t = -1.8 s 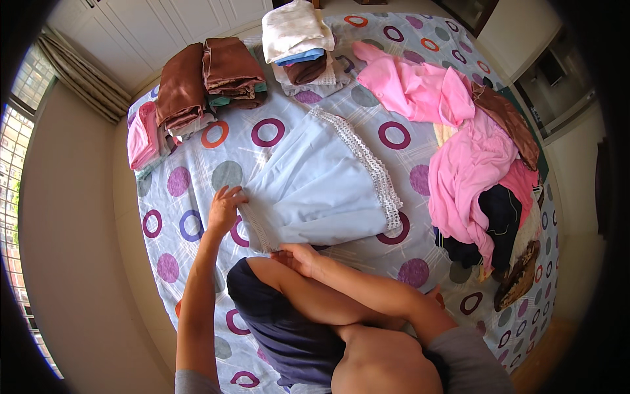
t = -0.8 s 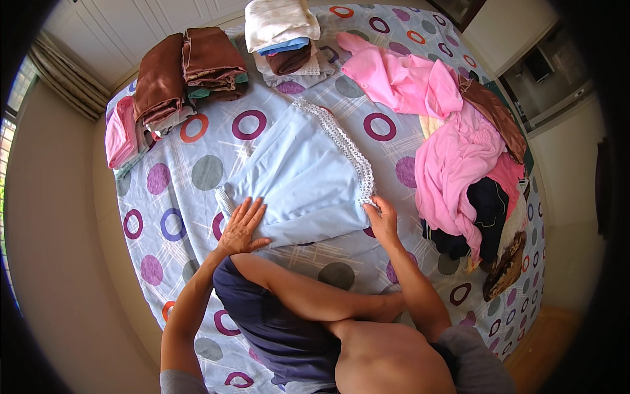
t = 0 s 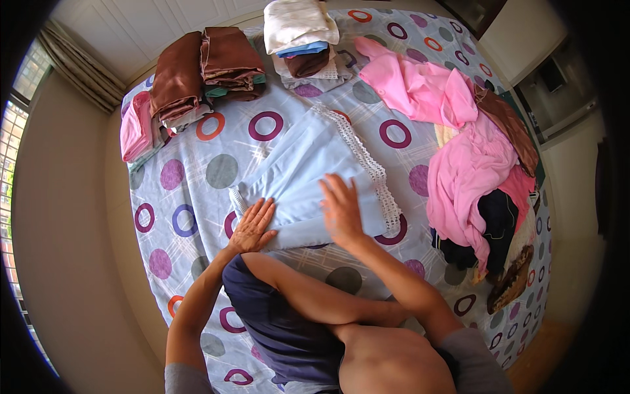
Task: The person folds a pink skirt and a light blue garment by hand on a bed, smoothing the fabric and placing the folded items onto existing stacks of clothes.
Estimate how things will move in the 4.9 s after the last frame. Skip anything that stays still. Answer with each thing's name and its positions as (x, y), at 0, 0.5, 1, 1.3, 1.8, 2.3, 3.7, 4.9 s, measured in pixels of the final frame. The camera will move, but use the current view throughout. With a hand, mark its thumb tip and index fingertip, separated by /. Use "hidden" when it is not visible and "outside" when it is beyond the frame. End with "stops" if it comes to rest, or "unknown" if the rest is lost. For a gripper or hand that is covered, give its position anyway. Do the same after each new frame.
left hand: (276, 234)/(272, 205) (276, 231)/(269, 201) (288, 206)/(277, 175) (282, 207)/(264, 175) (284, 207)/(263, 176) unknown
right hand: (325, 205)/(324, 184) (351, 178)/(351, 159) (291, 198)/(286, 179) (326, 153)/(327, 135) (270, 182)/(263, 163) (322, 120)/(328, 107) (290, 153)/(290, 133) unknown

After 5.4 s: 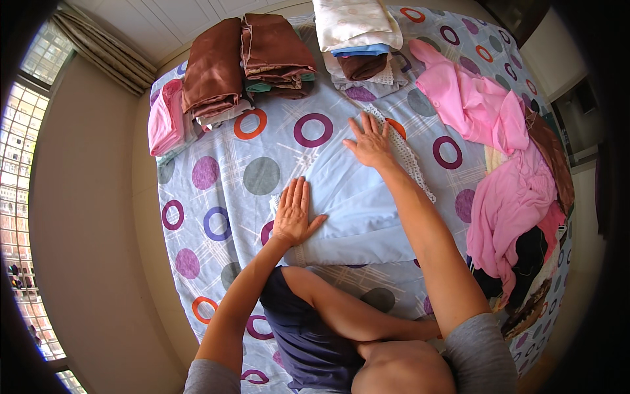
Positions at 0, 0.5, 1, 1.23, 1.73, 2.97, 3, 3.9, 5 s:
light blue lace-trimmed skirt: (351, 194) (354, 194) (355, 194) (356, 193) (364, 194) (363, 197) (363, 196) (357, 197) (364, 202)
right hand: (346, 140)/(352, 118) (324, 167)/(327, 147) (343, 186)/(346, 161) (373, 168)/(382, 146) (321, 235)/(319, 211) (342, 246)/(344, 221) (350, 243)/(352, 218) (396, 256)/(390, 227) (429, 216)/(424, 215)

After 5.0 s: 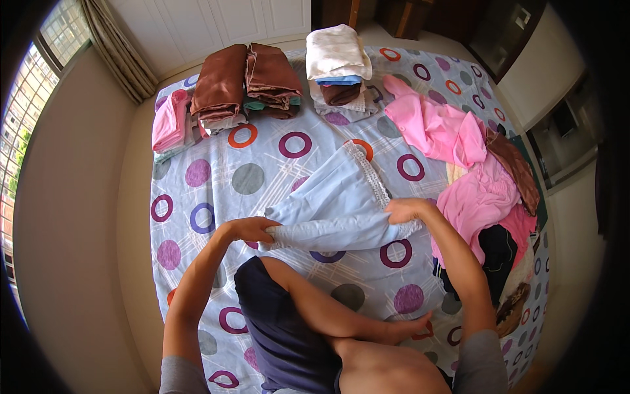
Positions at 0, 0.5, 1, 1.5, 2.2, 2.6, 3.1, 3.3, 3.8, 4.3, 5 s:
light blue lace-trimmed skirt: (337, 206) (326, 194) (325, 194) (331, 192) (325, 194) (326, 195) (329, 195) (329, 193) (326, 193) (323, 193) (329, 193)
left hand: (270, 244)/(284, 232) (263, 205)/(264, 199) (265, 205)/(260, 199) (301, 232)/(296, 197) (292, 230)/(296, 206) (293, 232)/(295, 204) (294, 231)/(295, 204) (292, 232)/(291, 204) (295, 229)/(289, 199) (293, 230)/(287, 199) (296, 229)/(284, 197)
right hand: (396, 221)/(391, 221) (364, 151)/(368, 148) (372, 167)/(378, 155) (297, 219)/(296, 194) (338, 184)/(341, 167) (301, 190)/(302, 174) (339, 162)/(345, 148) (281, 222)/(284, 198) (336, 206)/(339, 185) (345, 195)/(347, 174) (354, 170)/(360, 154)

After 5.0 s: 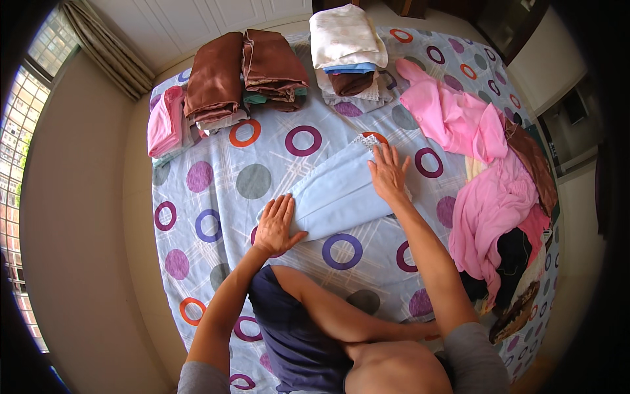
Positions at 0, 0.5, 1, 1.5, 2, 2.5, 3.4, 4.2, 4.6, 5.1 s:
light blue lace-trimmed skirt: (338, 192) (334, 194) (339, 191) (333, 195) (329, 195) (331, 194) (334, 194) (335, 187) (343, 193) (362, 189)
right hand: (364, 165)/(369, 147) (344, 166)/(346, 148) (286, 214)/(283, 194) (341, 169)/(344, 151) (316, 187)/(323, 167) (349, 206)/(353, 183) (309, 221)/(308, 201) (315, 208)/(315, 196) (331, 203)/(321, 205) (335, 225)/(349, 194)

